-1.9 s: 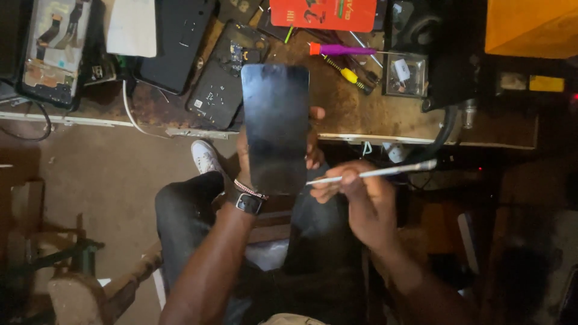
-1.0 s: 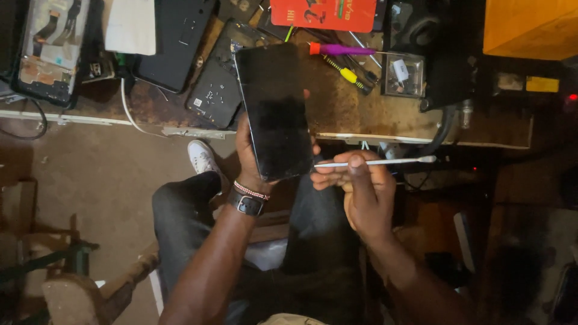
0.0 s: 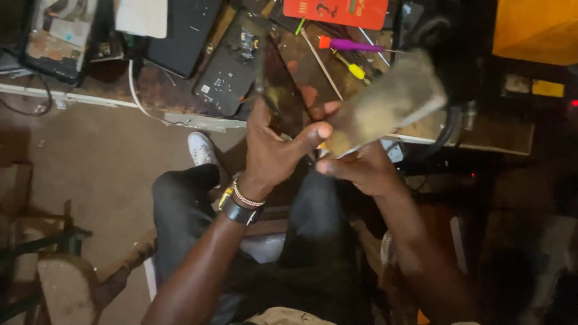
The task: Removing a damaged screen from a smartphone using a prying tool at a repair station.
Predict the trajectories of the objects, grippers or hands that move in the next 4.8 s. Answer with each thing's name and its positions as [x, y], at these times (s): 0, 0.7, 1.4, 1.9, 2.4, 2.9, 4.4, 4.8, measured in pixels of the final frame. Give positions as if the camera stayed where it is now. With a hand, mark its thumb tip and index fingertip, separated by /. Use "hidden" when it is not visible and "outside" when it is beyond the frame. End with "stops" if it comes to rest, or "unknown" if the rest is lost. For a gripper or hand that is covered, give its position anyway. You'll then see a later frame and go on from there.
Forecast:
black smartphone frame: [283, 92] [267, 106] [256, 110] [243, 111] [234, 112] [228, 113] [241, 131] [241, 133]
phone screen panel with orange ribbon cable: [384, 105] [406, 114] [411, 117] [412, 117] [428, 125] [461, 128] [362, 93] [351, 97]
left hand: [328, 128]/[299, 79] [312, 168]/[266, 65] [299, 161]/[258, 64] [302, 164]/[272, 71] [267, 166]/[248, 67] [259, 162]/[237, 67] [252, 190]/[277, 83] [247, 193]/[278, 86]
right hand: [321, 168]/[328, 116] [329, 165]/[343, 105] [341, 165]/[348, 106] [329, 172]/[342, 107] [351, 178]/[361, 108] [377, 176]/[394, 99] [408, 139]/[321, 136] [402, 136]/[318, 147]

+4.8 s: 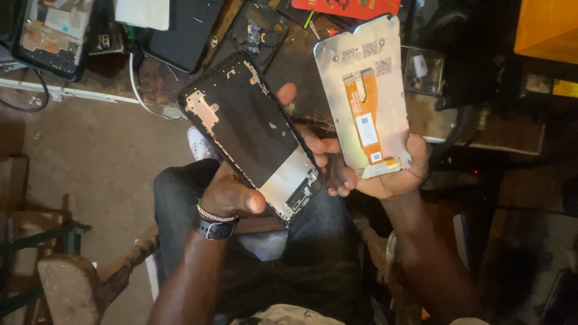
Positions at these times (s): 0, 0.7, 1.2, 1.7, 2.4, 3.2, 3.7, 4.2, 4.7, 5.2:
black smartphone frame: [252, 138] [250, 137] [254, 132] [263, 143] [268, 147] [265, 147] [278, 151] [277, 152] [291, 162] [302, 162]
phone screen panel with orange ribbon cable: [365, 97] [360, 98] [352, 100] [338, 108] [313, 104] [306, 101] [313, 100] [313, 102] [311, 111] [309, 116]
left hand: [260, 204]/[290, 87] [255, 200]/[285, 87] [249, 165]/[295, 91] [254, 164]/[315, 137] [278, 181]/[307, 113] [269, 174]/[301, 113] [289, 183]/[315, 119] [281, 184]/[320, 123] [308, 204]/[335, 151] [314, 204]/[344, 172]
right hand: [418, 140]/[328, 149] [413, 138]/[329, 132] [409, 136]/[335, 116] [394, 123]/[333, 119] [354, 166]/[371, 149] [344, 156]/[345, 147] [342, 144]/[350, 139] [360, 147]/[360, 147] [362, 140]/[365, 145] [376, 141]/[375, 149]

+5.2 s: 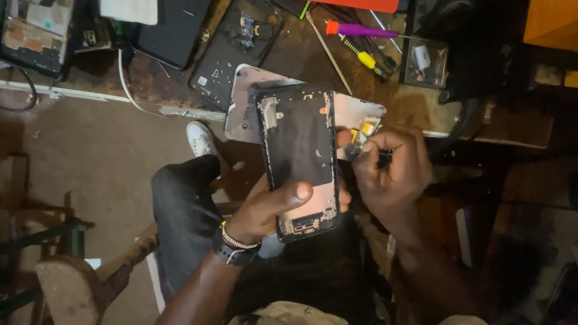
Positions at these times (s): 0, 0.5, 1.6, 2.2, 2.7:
black smartphone frame: [298, 162] [291, 165] [289, 166] [248, 170] [238, 175]
phone screen panel with orange ribbon cable: [305, 112] [303, 117] [296, 110] [335, 43] hidden
left hand: [311, 205]/[342, 171] [293, 193]/[339, 140] [299, 197]/[330, 193] [236, 192]/[292, 140] [184, 166]/[274, 145]
right hand: [376, 137]/[375, 145] [378, 142]/[378, 146] [342, 155]/[364, 114] [364, 100]/[372, 69] [364, 10]/[357, 28]

